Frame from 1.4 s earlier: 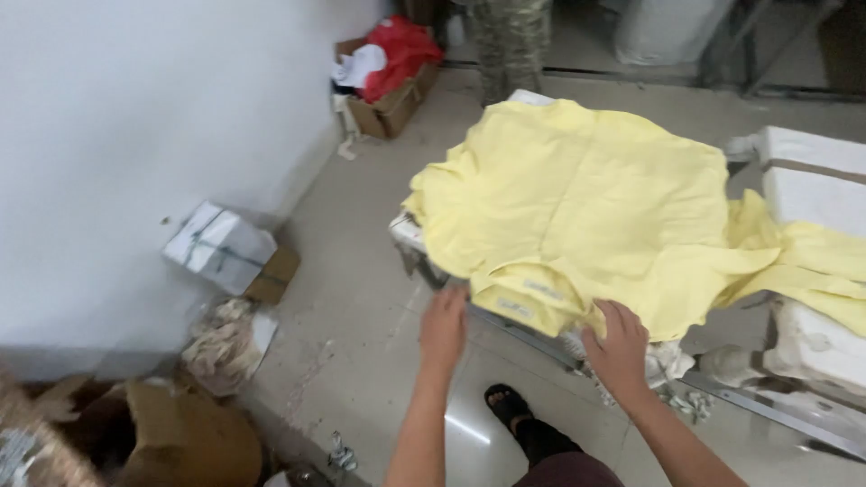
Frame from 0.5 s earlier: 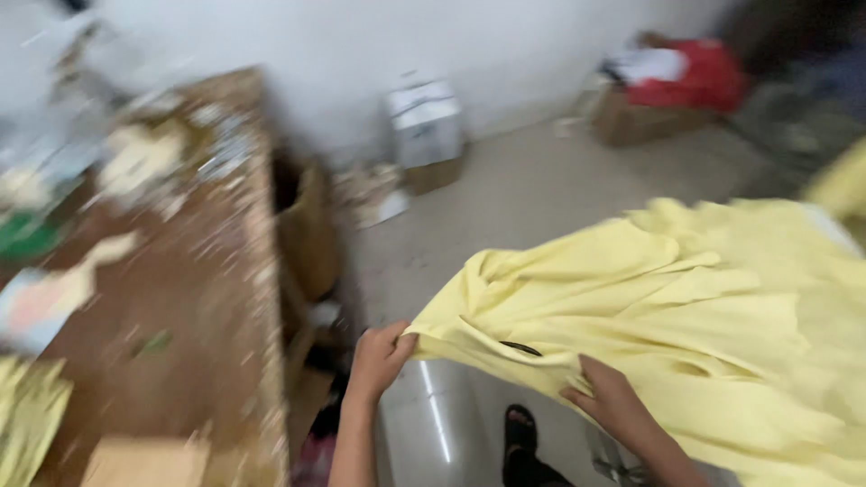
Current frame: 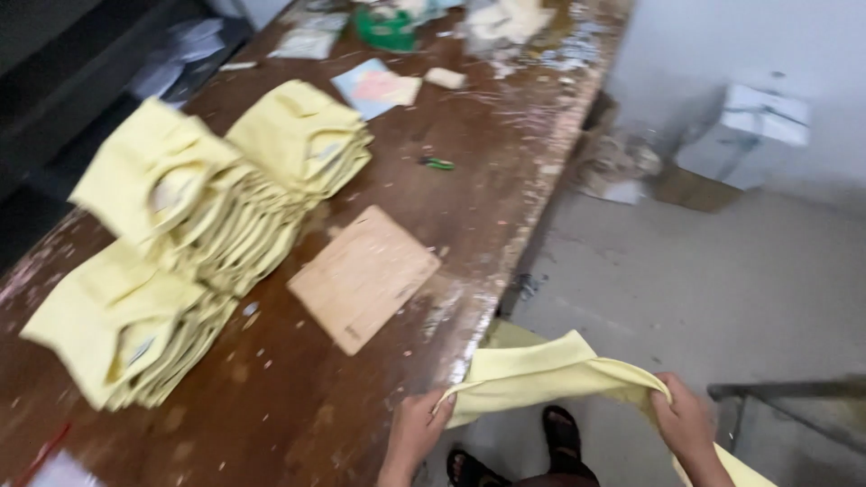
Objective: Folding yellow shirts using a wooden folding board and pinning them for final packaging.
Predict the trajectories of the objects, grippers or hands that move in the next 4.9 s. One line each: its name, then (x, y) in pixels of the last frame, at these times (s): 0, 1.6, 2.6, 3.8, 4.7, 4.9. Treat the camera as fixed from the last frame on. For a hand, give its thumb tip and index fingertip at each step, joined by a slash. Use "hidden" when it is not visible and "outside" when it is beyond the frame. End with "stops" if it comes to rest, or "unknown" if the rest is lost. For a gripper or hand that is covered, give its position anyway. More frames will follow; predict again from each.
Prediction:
yellow long-sleeved shirt: (555, 379) (364, 354) (329, 337) (316, 364) (327, 307) (343, 335)
wooden folding board: (364, 277) (364, 277) (364, 277) hidden (384, 330) (335, 428)
left hand: (451, 397)/(450, 404) outside (260, 396)/(241, 388) (288, 450)/(264, 442) outside outside
right hand: (659, 392)/(650, 388) (338, 375)/(321, 360) (364, 243)/(366, 232) unknown

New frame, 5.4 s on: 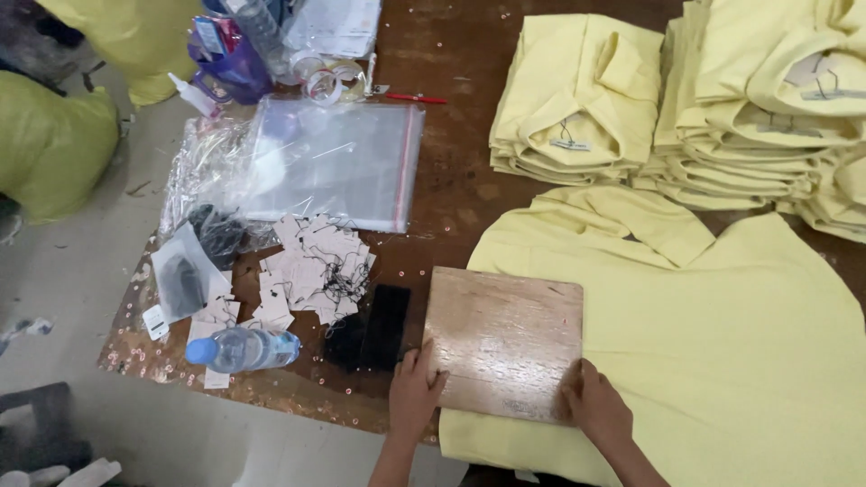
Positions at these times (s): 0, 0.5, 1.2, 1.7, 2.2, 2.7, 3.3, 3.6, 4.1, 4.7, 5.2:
yellow long-sleeved shirt: (656, 345) (656, 345) (672, 353) (691, 421) (679, 354) (665, 351) (719, 353) (690, 336) (677, 321) (684, 364) (669, 369)
wooden folding board: (503, 344) (507, 349) (487, 326) stops
left hand: (444, 374)/(430, 341) (444, 371)/(428, 340) outside/(493, 467) (505, 450)/(492, 415) (514, 419)/(505, 398) (510, 427)/(493, 420) (606, 408)/(596, 383) (522, 373)/(521, 359) (557, 224)/(519, 201) (528, 347)/(527, 332) (531, 352)/(530, 348)
right hand: (568, 386)/(581, 365) (579, 411)/(593, 383) outside/(647, 475) outside (605, 471)/(626, 434) (843, 465)/outside (775, 298)/(761, 267) (839, 402)/(797, 374) (787, 247)/(761, 219) (822, 446)/(820, 431) (692, 293)/(679, 273)

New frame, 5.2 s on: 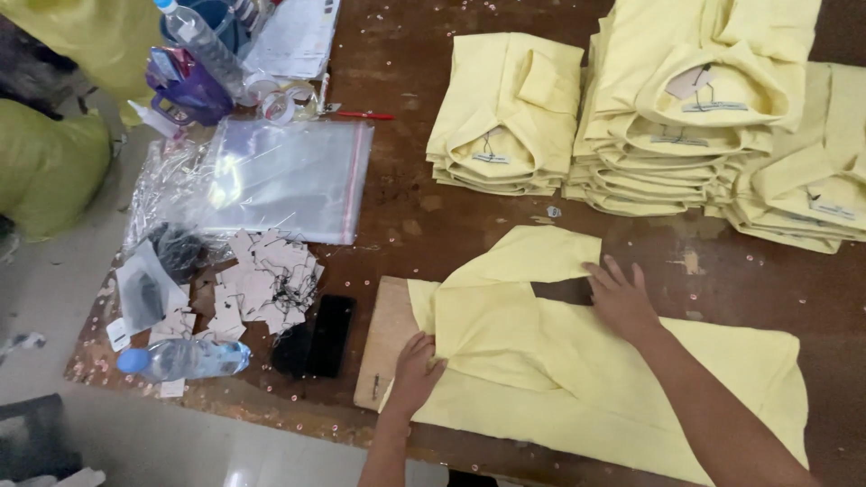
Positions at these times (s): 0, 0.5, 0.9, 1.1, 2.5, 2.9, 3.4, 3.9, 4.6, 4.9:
yellow long-sleeved shirt: (589, 372) (588, 387) (584, 377) (578, 380) (596, 382) (600, 380) (582, 382) (552, 375) (541, 375) (512, 364)
left hand: (445, 358)/(446, 354) (458, 362)/(471, 367) (452, 373)/(447, 352) (437, 381)/(423, 403) (753, 485)/(765, 455) (768, 476)/(763, 447) outside/(795, 478) (669, 479)/(661, 462) outside/(677, 465) (559, 442)/(557, 423)
right hand: (603, 298)/(593, 279) (553, 420)/(542, 416) (473, 321)/(480, 289) (469, 323)/(476, 301) (762, 403)/(750, 366) (773, 401)/(758, 364) (768, 383)/(773, 354) (672, 359)/(663, 345) (710, 415)/(676, 412) (547, 361)/(559, 366)

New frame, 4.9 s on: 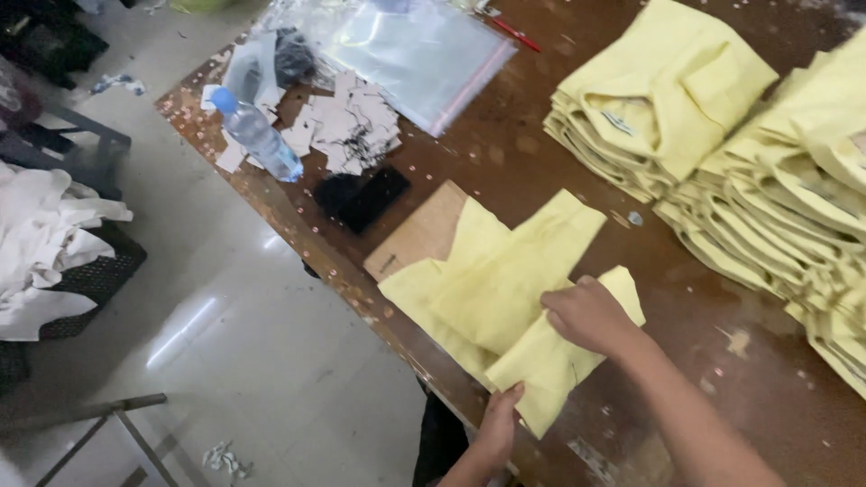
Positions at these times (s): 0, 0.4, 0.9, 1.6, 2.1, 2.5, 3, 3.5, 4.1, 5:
yellow long-sleeved shirt: (514, 304) (509, 319) (496, 314) (490, 308) (498, 285) (501, 286) (500, 280) (511, 279) stops
wooden folding board: (421, 230) (421, 230) (436, 218) (520, 401) (553, 355) (629, 367) (709, 379) stops
left hand: (519, 380)/(524, 371) (391, 276)/(400, 287) (390, 267)/(382, 274) (437, 377)/(435, 366) (469, 367)/(462, 351) (474, 370)/(460, 363) (430, 306)/(421, 321) (328, 151)/(338, 134) (345, 123)/(357, 93) (494, 304)/(493, 315)
right hand: (553, 309)/(562, 319) (422, 219)/(415, 208) (499, 232)/(503, 230) (510, 339)/(509, 310) (544, 393)/(539, 386) unknown

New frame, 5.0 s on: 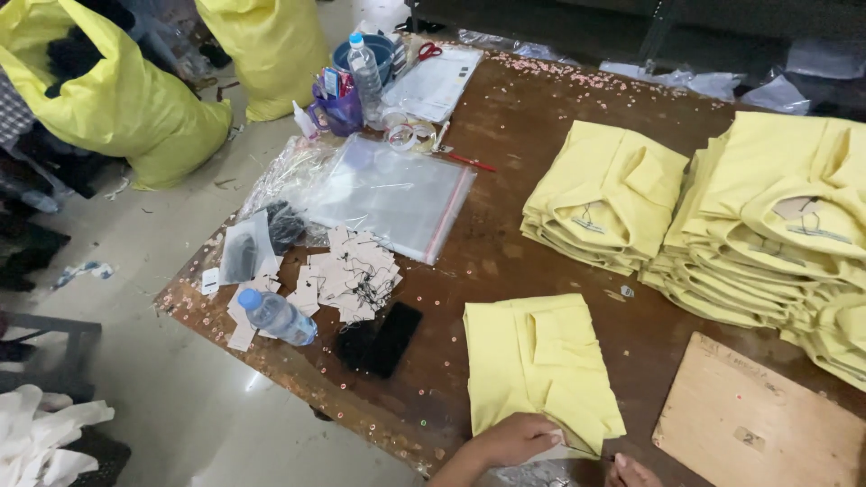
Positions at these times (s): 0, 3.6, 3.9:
left hand: (561, 435)/(560, 443) (577, 451)/(586, 416) (572, 448)/(583, 411)

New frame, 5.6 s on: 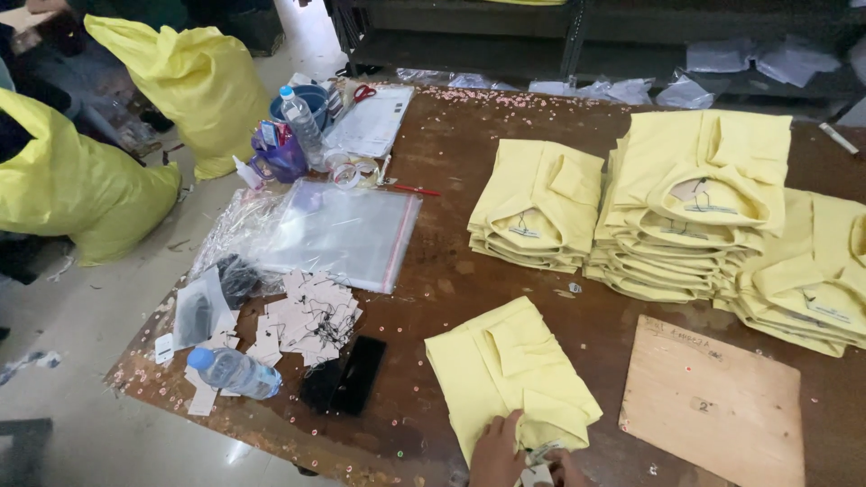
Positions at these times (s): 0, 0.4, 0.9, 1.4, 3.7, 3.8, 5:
yellow long-sleeved shirt: (511, 381) (511, 381) (511, 381) (500, 342) (746, 461) (794, 450) (834, 253)
pale pink hang tag with string: hidden (562, 470) (536, 427) (510, 386) hidden outside (824, 291)
left hand: (522, 450)/(522, 412) (511, 458)/(519, 421) (531, 482)/(532, 447) (496, 438)/(500, 404) (732, 480)/(695, 438) (770, 460)/(753, 415) unknown

